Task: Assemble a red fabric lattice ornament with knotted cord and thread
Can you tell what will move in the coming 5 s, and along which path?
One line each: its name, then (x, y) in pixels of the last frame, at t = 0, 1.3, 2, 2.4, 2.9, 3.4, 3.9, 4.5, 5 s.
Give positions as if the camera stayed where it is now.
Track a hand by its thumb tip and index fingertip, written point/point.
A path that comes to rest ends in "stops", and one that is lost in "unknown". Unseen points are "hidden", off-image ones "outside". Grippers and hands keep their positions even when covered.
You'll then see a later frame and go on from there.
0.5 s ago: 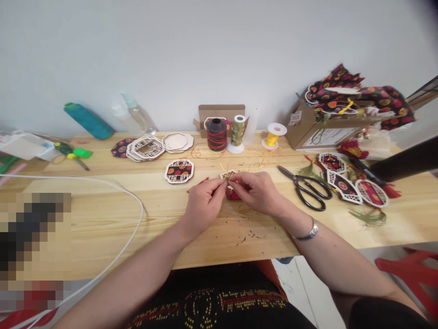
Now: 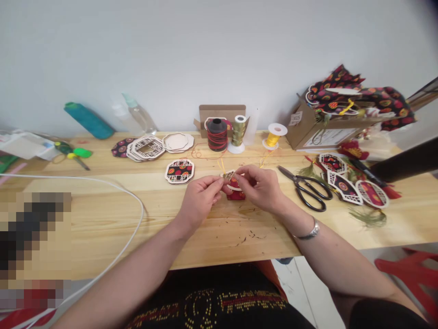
left hand: (227, 180)/(231, 183) (226, 177)/(228, 182) (229, 181)/(231, 193) (229, 179)/(231, 191) (228, 181)/(229, 192) (228, 181)/(231, 191) (231, 173)/(232, 185) (223, 172)/(225, 183) (229, 178)/(229, 190)
right hand: (237, 177)/(235, 177) (240, 180)/(258, 197) (227, 179)/(232, 184) (229, 177)/(234, 182) (228, 179)/(231, 180) (229, 177)/(227, 182) (235, 170)/(231, 175) (231, 171)/(227, 173) (230, 175)/(230, 179)

